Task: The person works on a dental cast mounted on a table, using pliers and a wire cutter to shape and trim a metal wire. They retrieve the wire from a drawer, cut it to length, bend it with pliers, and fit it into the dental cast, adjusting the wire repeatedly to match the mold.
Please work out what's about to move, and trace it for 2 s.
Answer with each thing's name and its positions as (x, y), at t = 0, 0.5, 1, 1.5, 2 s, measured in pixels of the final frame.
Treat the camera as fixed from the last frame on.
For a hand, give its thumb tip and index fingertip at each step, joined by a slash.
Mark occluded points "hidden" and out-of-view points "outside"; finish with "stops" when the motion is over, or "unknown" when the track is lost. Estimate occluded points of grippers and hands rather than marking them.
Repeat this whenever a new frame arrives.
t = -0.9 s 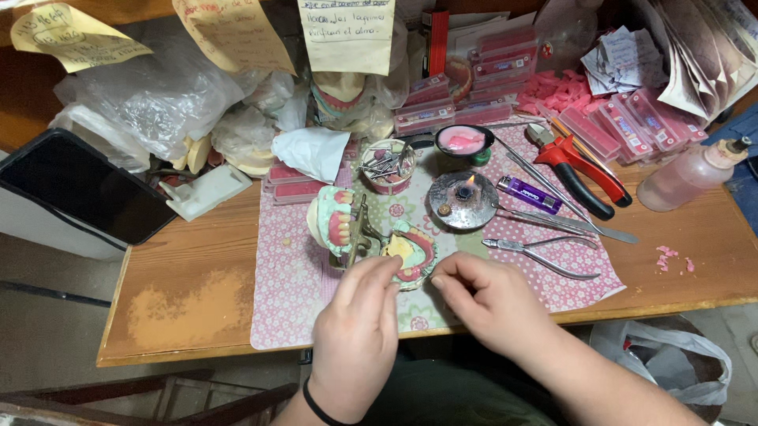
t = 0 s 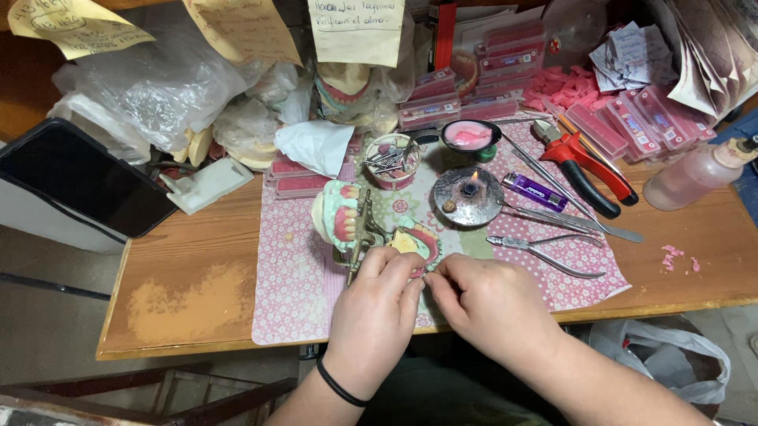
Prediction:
right hand: (433, 277)/(455, 290) (433, 280)/(423, 257) stops

